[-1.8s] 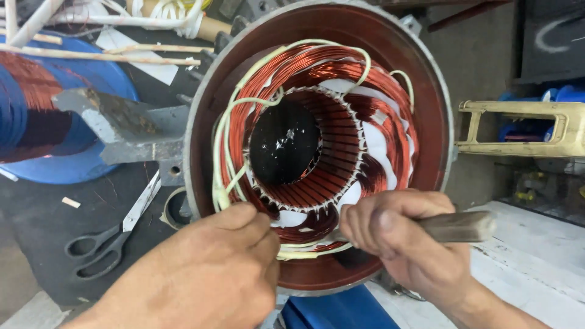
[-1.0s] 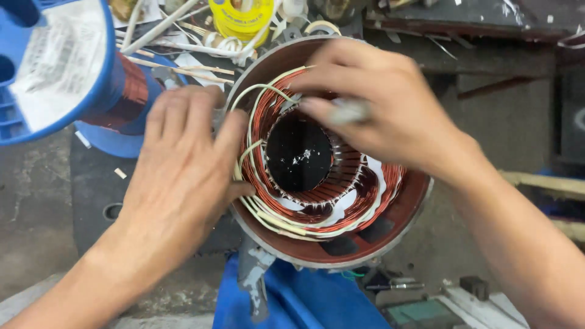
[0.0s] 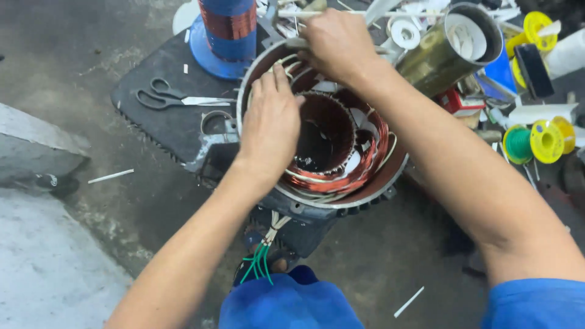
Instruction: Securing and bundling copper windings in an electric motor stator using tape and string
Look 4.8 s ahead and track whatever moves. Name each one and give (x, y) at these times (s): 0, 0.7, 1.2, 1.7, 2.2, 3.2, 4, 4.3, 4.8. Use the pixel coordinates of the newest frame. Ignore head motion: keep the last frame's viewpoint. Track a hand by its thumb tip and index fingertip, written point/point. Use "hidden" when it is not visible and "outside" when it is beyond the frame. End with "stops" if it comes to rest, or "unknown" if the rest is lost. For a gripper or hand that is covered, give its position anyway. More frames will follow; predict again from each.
wooden-handled metal tool: hidden hidden (340, 75) (344, 75) (336, 85) (369, 25) (430, 1) hidden hidden
left hand: (291, 99)/(277, 65) (290, 99)/(282, 55) (284, 92)/(282, 60) (301, 93)/(280, 67) (309, 86)/(303, 66) (312, 82)/(311, 58) (291, 60)/(283, 20) (268, 157)/(250, 139) (290, 114)/(275, 87)
right hand: (298, 52)/(314, 45) (347, 81)/(325, 67) (342, 82)/(338, 66) (346, 84)/(334, 61) (345, 80)/(336, 63) (357, 49)/(351, 32) (403, 13)/(395, 18) (371, 100)/(362, 87) (385, 54)/(379, 47)

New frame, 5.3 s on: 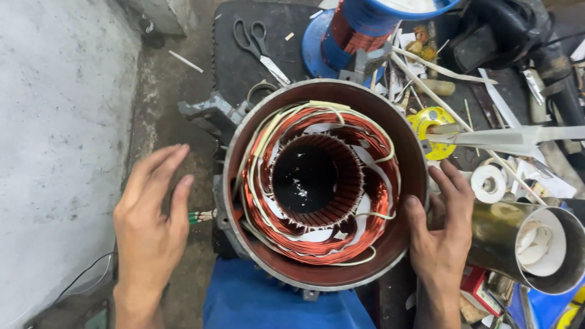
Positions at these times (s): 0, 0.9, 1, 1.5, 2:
left hand: (189, 175)/(188, 147) (206, 191)/(215, 171) (212, 198)/(222, 179) (218, 222)/(221, 170) (205, 215)/(200, 203)
right hand: (412, 197)/(432, 168) (429, 200)/(446, 177) (470, 223)/(464, 194) (314, 294)/(318, 294) (351, 298)/(378, 293)

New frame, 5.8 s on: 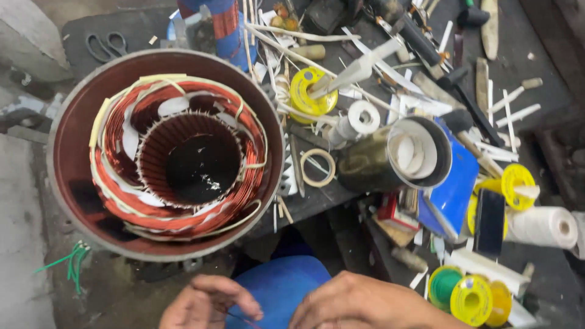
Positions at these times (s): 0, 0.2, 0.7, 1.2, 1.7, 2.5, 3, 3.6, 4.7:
short piece of copper wire: (241, 319) outside outside outside outside hidden hidden hidden hidden
roll of white binding tape: (288, 175) (288, 175) (288, 175) (288, 175) (297, 180) outside outside outside outside
left hand: (204, 296)/(233, 290) (154, 324)/(192, 324) outside outside outside outside outside outside outside
right hand: outside (309, 320)/outside outside (294, 259)/(296, 239) (284, 186)/(309, 173) outside/(241, 328) outside outside outside

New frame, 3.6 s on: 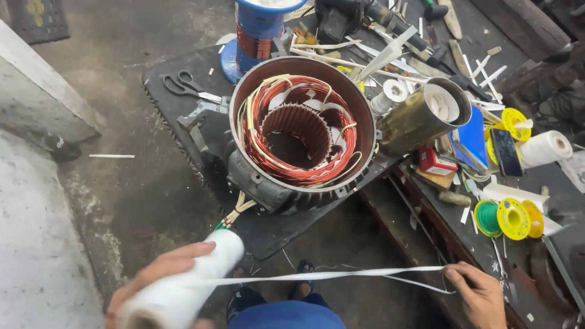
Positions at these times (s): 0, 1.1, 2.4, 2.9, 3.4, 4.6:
roll of white binding tape: (183, 285) (351, 324) (416, 302) (440, 201) (468, 196) (385, 250)
left hand: (210, 320)/(195, 270) (309, 311)/(302, 315) unknown
right hand: (452, 273)/(448, 274) outside/(346, 324) (423, 313)/(374, 293) (454, 202)/(428, 189) (473, 190)/(463, 180) (396, 253)/(381, 204)

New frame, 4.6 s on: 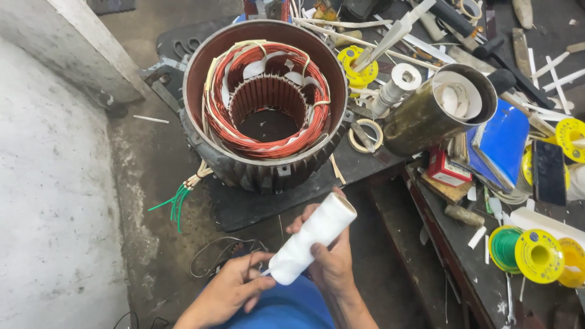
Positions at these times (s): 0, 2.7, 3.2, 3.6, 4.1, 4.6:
roll of white binding tape: (312, 239) (281, 73) (220, 126) hidden hidden hidden
right hand: (316, 244)/(331, 192) (275, 66)/(271, 75) (225, 169)/(219, 160) (206, 187)/(208, 163) outside outside

